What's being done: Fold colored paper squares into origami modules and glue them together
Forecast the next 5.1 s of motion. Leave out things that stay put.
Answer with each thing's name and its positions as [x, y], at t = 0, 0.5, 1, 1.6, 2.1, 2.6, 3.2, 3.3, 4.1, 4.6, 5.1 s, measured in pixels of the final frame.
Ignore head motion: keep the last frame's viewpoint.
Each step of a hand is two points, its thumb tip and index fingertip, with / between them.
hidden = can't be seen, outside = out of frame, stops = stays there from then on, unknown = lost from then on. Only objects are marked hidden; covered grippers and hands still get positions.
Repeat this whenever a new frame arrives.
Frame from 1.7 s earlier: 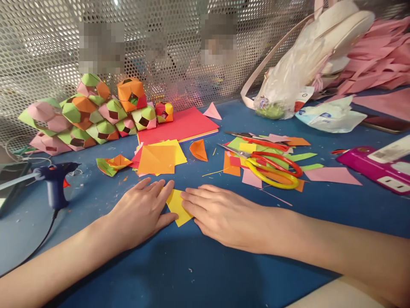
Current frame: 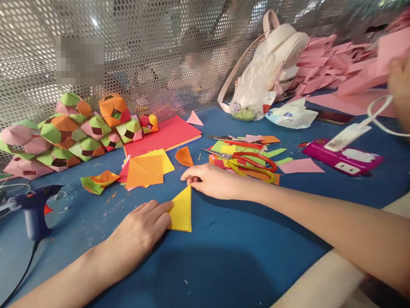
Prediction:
yellow origami paper square: [181, 211] [182, 210] [181, 211] [181, 213] [182, 212] [183, 213] [179, 214] [176, 220] [154, 174] [159, 180] [171, 195]
left hand: [165, 224]/[166, 233] [165, 223]/[166, 231] [165, 221]/[164, 231] [165, 220]/[168, 228] [166, 224]/[169, 231] [164, 223]/[168, 230] [161, 225]/[167, 232] [162, 224]/[168, 232] [149, 195]/[149, 194] [157, 189]/[159, 178] [161, 195]/[162, 194]
right hand: [193, 181]/[182, 183] [198, 175]/[185, 181] [194, 182]/[188, 189] [202, 188]/[199, 196] [201, 193]/[200, 196] [194, 200]/[200, 197] [176, 225]/[183, 196] [177, 226]/[179, 207] [181, 172]/[181, 167] [184, 193]/[177, 187] [180, 191]/[181, 189]

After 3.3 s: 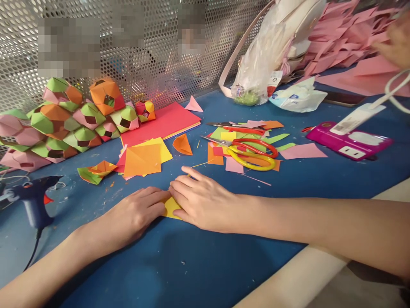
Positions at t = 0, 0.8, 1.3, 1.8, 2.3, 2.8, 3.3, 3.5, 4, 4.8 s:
yellow origami paper square: [172, 207] [149, 163] [154, 169] [167, 184] [175, 191] [178, 205] [178, 207] [178, 208] [172, 195] [171, 199]
left hand: [158, 212]/[165, 219] [145, 185]/[145, 183] [152, 178]/[154, 167] [157, 184]/[158, 182] [159, 194]/[160, 192] [155, 200]/[160, 199] [155, 199]/[162, 201] [154, 199]/[161, 203] [163, 194]/[164, 185] [164, 193]/[161, 192]
right hand: [173, 213]/[175, 195] [176, 160]/[176, 155] [180, 181]/[173, 175] [176, 179]/[177, 178] [182, 183]/[177, 180] [183, 188]/[166, 190] [185, 191]/[172, 196] [192, 188]/[189, 198] [182, 180]/[166, 169] [176, 185]/[164, 174]

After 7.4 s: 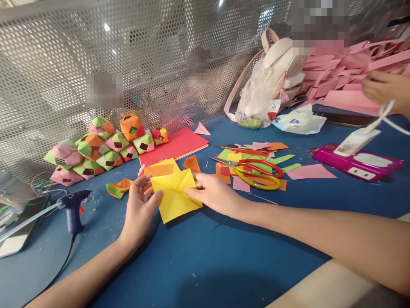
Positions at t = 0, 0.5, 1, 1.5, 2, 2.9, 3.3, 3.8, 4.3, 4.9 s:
yellow origami paper square: [176, 194] [178, 207] [178, 204] [180, 212] [186, 224] [181, 224] [184, 225] stops
left hand: [160, 190]/[150, 177] [174, 200]/[175, 187] [173, 202]/[173, 186] [168, 203]/[172, 193] [182, 212]/[182, 218] [179, 206]/[179, 214] [181, 207]/[183, 213] [179, 215]/[188, 212] [176, 214]/[191, 206] [179, 214]/[189, 206]
right hand: [185, 192]/[180, 188] [183, 196]/[180, 191] [183, 195]/[180, 191] [183, 193]/[180, 193] [181, 204]/[189, 207] [187, 202]/[189, 209] [188, 204]/[188, 208] [190, 210]/[184, 216] [192, 209]/[184, 215] [191, 210]/[185, 212]

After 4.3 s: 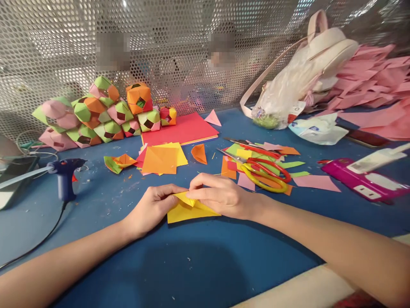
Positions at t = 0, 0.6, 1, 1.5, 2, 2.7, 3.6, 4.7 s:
left hand: [178, 198]/[194, 193] [182, 199]/[192, 192] [177, 201]/[192, 191] [181, 192]/[189, 192] [184, 196]/[187, 193] [186, 190]/[182, 195] [187, 194]/[184, 196] [191, 194]/[184, 196]
right hand: [198, 196]/[188, 201] [195, 197]/[187, 198] [193, 200]/[189, 203] [193, 202]/[184, 204] [188, 193]/[187, 193] [186, 197]/[185, 191] [192, 190]/[182, 190] [193, 189]/[185, 195]

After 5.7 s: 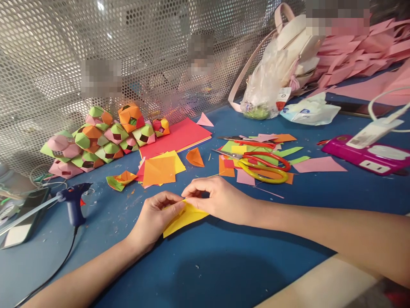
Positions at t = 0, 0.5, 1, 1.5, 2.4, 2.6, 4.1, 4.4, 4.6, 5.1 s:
yellow origami paper square: [184, 216] [185, 207] [187, 211] [188, 212] [189, 214] [189, 222] [131, 170] [138, 167] [138, 173] [156, 181]
left hand: [187, 204]/[185, 204] [181, 199]/[185, 194] [180, 203]/[186, 194] [181, 200]/[185, 194] [185, 207]/[188, 197] [189, 208]/[195, 205] [122, 167]/[129, 165] [126, 163]/[133, 161] [135, 172]/[141, 169] [150, 181]/[152, 177]
right hand: [189, 198]/[185, 202] [192, 192]/[187, 195] [189, 195]/[187, 202] [192, 193]/[193, 202] [191, 196]/[193, 205] [190, 202]/[193, 211] [184, 131]/[178, 118] [179, 137]/[170, 119] [166, 164]/[156, 149] [162, 177]/[158, 167]

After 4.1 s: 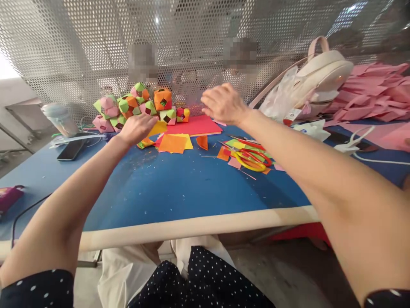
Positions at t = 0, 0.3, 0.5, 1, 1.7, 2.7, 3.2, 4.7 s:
yellow origami paper square: [158, 128] [161, 129] [159, 135] [170, 145] [166, 146] [169, 144] [169, 146] [169, 152]
left hand: [154, 123]/[156, 126] [155, 123]/[159, 124] [158, 132]/[161, 133] [166, 143]/[167, 142] [161, 145]/[160, 144] [164, 149]/[163, 145] [167, 147]/[168, 150] [165, 146]/[168, 151]
right hand: [201, 111]/[200, 102] [197, 112]/[194, 101] [181, 132]/[177, 121] [175, 142]/[173, 136] [174, 143]/[171, 139] [173, 142]/[172, 141] [172, 141]/[173, 144] [170, 142]/[170, 143]

